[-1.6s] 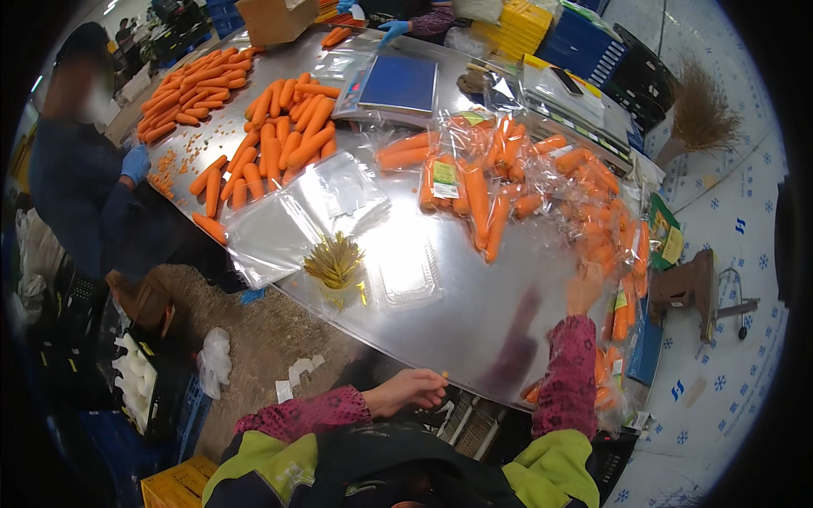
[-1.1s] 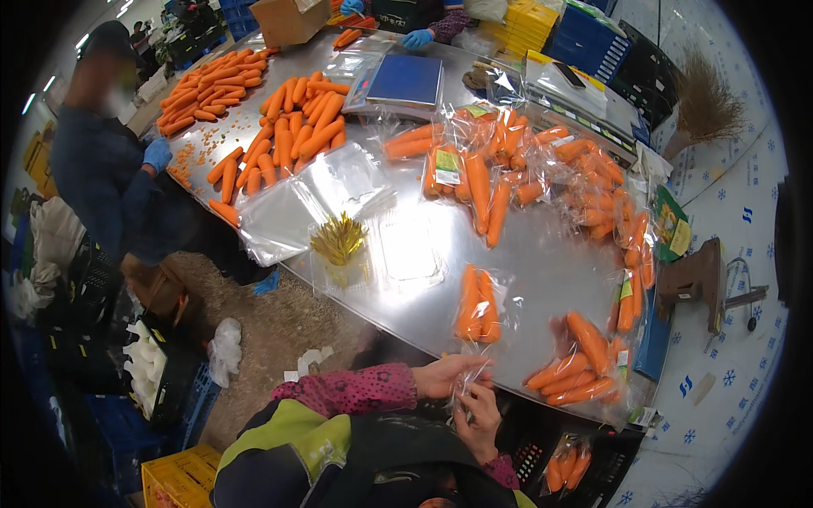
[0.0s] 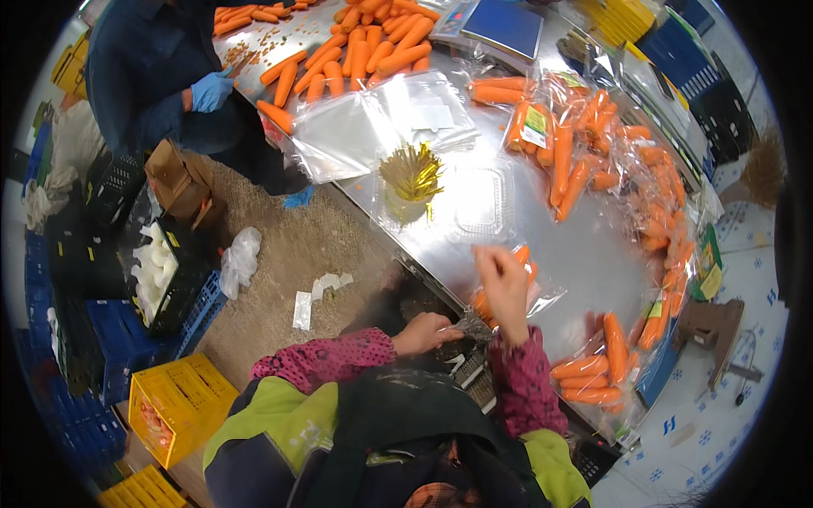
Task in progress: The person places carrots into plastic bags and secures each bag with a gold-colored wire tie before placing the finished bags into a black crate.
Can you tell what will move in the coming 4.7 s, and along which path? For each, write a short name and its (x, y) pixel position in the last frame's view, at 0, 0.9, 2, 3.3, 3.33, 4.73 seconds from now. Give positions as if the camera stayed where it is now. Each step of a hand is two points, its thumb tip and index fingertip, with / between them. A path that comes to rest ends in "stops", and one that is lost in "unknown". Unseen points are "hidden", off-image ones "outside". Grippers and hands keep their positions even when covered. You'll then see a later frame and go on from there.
clear bag of carrots: (511, 284) (505, 286) (505, 288) (582, 336) stops
clear bag of three carrots: (568, 174) (568, 174) (568, 174) (568, 174) (568, 174) (520, 279)
gold wire tie: hidden (444, 316) (470, 324) hidden hidden hidden
left hand: (458, 333)/(448, 338) (457, 323)/(450, 340) (467, 332)/(454, 340) (481, 336)/(485, 338) (479, 333)/(483, 335) (476, 376)/(490, 342)
right hand: (479, 257)/(476, 257) (487, 327)/(484, 332) (479, 337)/(476, 332) (614, 286)/(634, 280) (602, 260)/(626, 251) (493, 360)/(502, 343)

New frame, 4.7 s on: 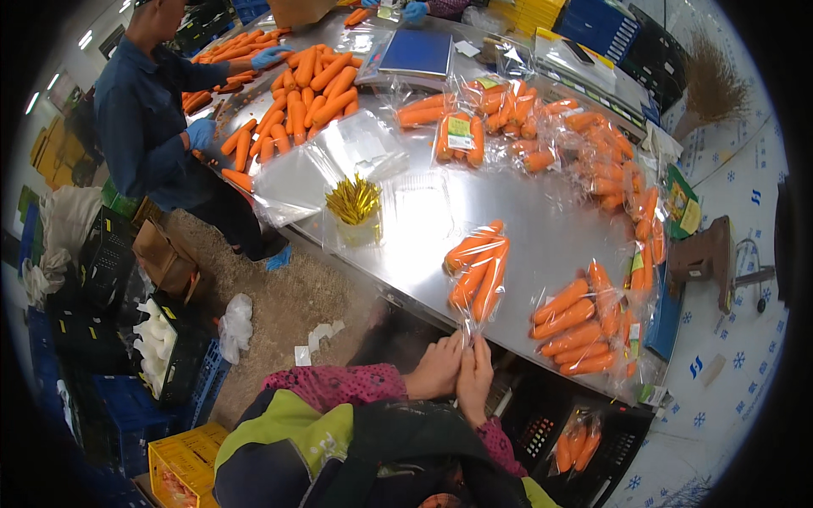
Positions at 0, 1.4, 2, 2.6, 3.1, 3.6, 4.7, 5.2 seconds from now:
clear bag of three carrots: (479, 271) (491, 262) (495, 265) (475, 273) (470, 269) (468, 278) (531, 274) (531, 277)
gold wire tie: hidden (413, 195) (401, 201) (435, 335) (428, 311) (442, 336) hidden hidden
left hand: (464, 374)/(469, 338) (451, 335)/(445, 344) (449, 336)/(442, 340) (434, 322)/(444, 335) (424, 326)/(426, 324) (440, 344)/(441, 346) (470, 353)/(474, 339) (558, 330)/(564, 322)
right hand: (473, 352)/(479, 335) (418, 196)/(420, 194) (425, 193)/(427, 196) (438, 333)/(436, 336) (432, 317)/(434, 308) (456, 342)/(455, 335) (571, 317)/(569, 318) (595, 393)/(620, 399)

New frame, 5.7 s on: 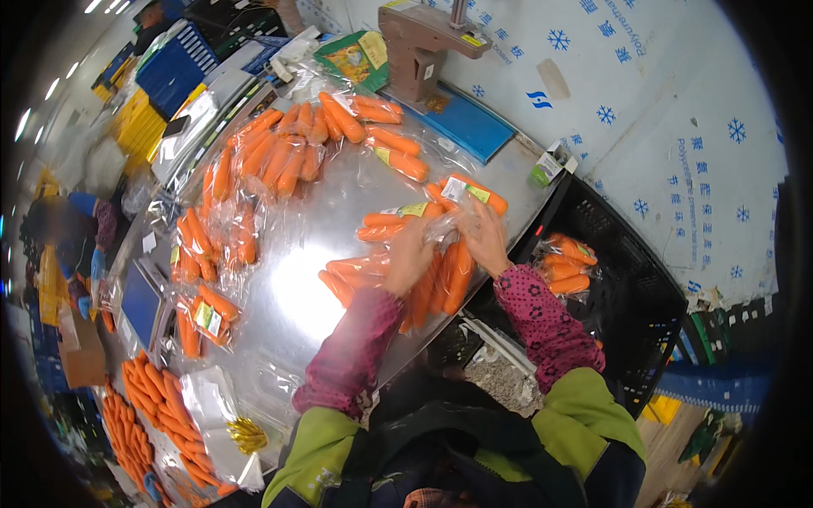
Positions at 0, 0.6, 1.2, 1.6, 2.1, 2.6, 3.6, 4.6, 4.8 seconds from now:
clear bag of three carrots: (356, 277) (549, 267) (601, 340) hidden hidden hidden hidden hidden hidden
bunch of bagged carrots: (438, 235) (612, 234) (611, 315) (597, 325) stops
slim labelled bag of carrots: (398, 152) (398, 152) (398, 152) (398, 152) (396, 152) (362, 286) (335, 342) (317, 329) (327, 347)
gold wire tie: hidden hidden hidden hidden hidden hidden hidden (253, 393) (317, 380)
left hand: (434, 233)/(432, 221) (642, 245)/(659, 220) (611, 398)/(622, 385) (499, 394)/(501, 384) (389, 409)/(394, 398) (349, 366)/(383, 356) (394, 420)/(392, 413) (386, 401)/(392, 403) (381, 407)/(388, 403)
right hand: (455, 222)/(468, 191) (662, 218)/(664, 202) (657, 317)/(662, 306) (530, 309)/(524, 296) (436, 159)/(438, 155) (303, 220)/(317, 214) (399, 385)/(403, 395) (247, 381)/(253, 377) (313, 375)/(319, 373)

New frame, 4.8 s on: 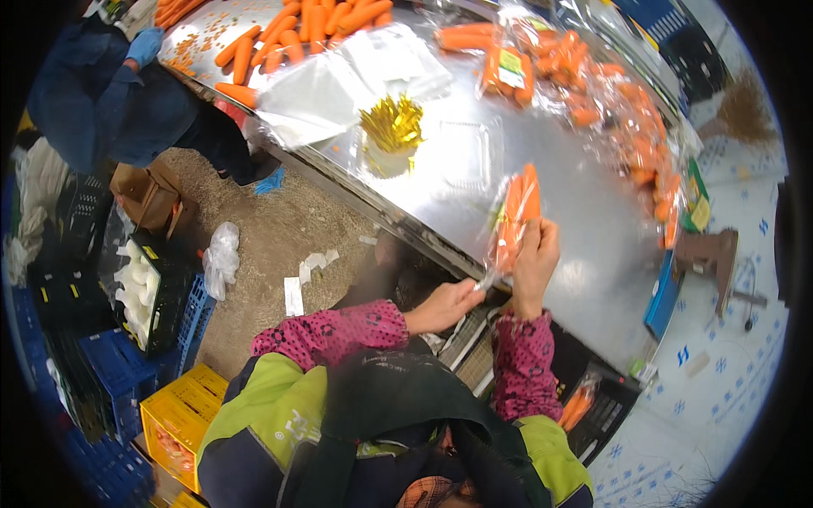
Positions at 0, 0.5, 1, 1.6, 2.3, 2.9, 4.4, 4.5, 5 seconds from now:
slim labelled bag of carrots: (517, 218) (518, 221) (520, 220) (514, 229) (568, 306) hidden (602, 336) stops
labelled bag of three carrots: (508, 72) (508, 72) (508, 72) (508, 72) (508, 72) (508, 72) (516, 240) (518, 241) (516, 233)
gold wire tie: (518, 226) (465, 296) (470, 274) (498, 309) hidden hidden hidden hidden hidden
left hand: (480, 296)/(475, 298) (471, 286)/(479, 297) (472, 285)/(469, 291) (494, 309)/(489, 305) (506, 308)/(508, 306) (473, 211)/(468, 206) (463, 339)/(468, 325) (472, 309)/(475, 309) (482, 292)/(479, 290)
right hand: (531, 224)/(526, 228) (468, 287)/(462, 289) (482, 287)/(485, 281) (504, 313)/(498, 314) (632, 323)/(638, 321) (528, 44)/(553, 50) (494, 312)/(481, 317) (496, 314)/(487, 326) (491, 265)/(483, 278)

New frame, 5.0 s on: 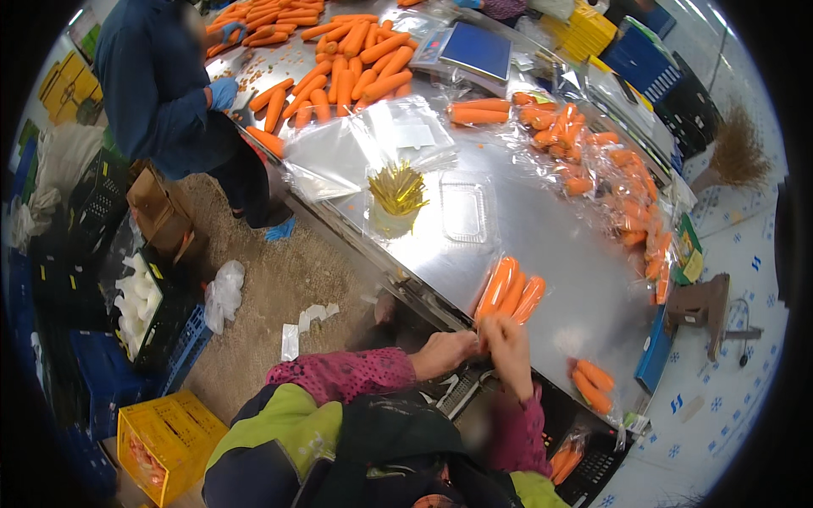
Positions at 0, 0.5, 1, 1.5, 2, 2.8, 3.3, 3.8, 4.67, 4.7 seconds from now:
labelled bag of three carrots: (509, 293) (533, 293) (507, 297) (504, 297) (499, 290) (499, 286) (501, 289) (502, 289) (528, 308) (539, 317)
gold wire tie: hidden (427, 198) (491, 340) (471, 344) (462, 329) (463, 325) (477, 332) (479, 341) hidden hidden
left hand: (475, 347)/(472, 346) (474, 355)/(485, 339) (479, 350)/(472, 343) (466, 339)/(476, 352) (459, 343)/(467, 330) (462, 324)/(461, 329) (471, 336)/(474, 337) (473, 347)/(472, 343) (499, 376)/(498, 370) (495, 376)/(494, 373)
right hand: (483, 320)/(475, 332) (438, 192)/(441, 197) (512, 345)/(510, 349) (465, 348)/(461, 349) (467, 338)/(467, 328) (473, 334)/(471, 330) (485, 347)/(479, 341) (483, 345)/(487, 345) (564, 355)/(562, 353) (583, 355)/(583, 353)

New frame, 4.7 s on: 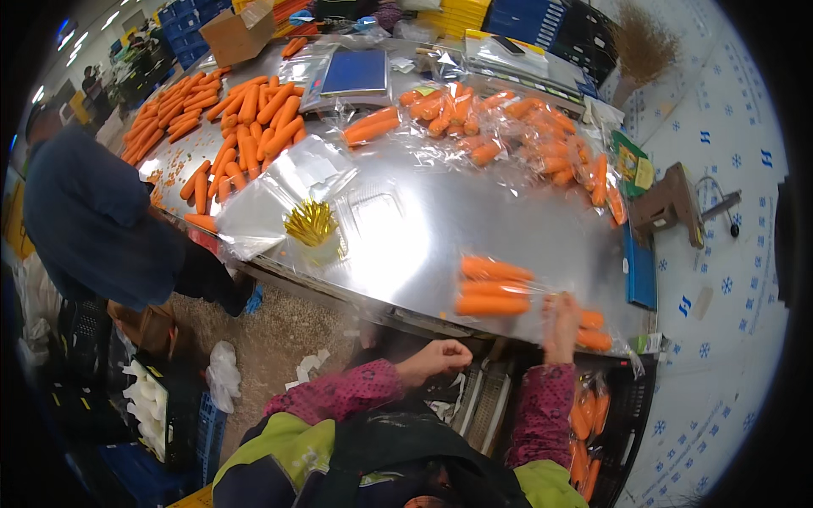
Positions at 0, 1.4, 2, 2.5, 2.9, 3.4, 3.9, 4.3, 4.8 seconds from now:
labelled bag of three carrots: (494, 287) (576, 295) stops
clear bag of two carrots: (484, 150) (470, 232) (459, 236) (447, 264) (446, 276) (450, 277) (427, 274) (417, 298) (425, 273)
clear bag of two carrots: hidden (495, 260) (492, 259) (515, 276) stops
gold wire tie: hidden hidden hidden hidden hidden hidden hidden (339, 221) (415, 319)
left hand: (467, 356)/(467, 353) (463, 313)/(482, 325) (437, 291)/(427, 267) (434, 364)/(441, 350) (466, 315)/(479, 329) (453, 333)/(460, 340) (422, 326)/(417, 331) (428, 338)/(422, 347) (407, 327)/(414, 339)
right hand: (550, 303)/(550, 301) (491, 341)/(495, 333) (451, 334)/(448, 314) (440, 346)/(432, 346) (458, 364)/(430, 365) (450, 352)/(442, 362) (420, 263)/(424, 244) (346, 215)/(351, 216) (433, 309)/(433, 311)

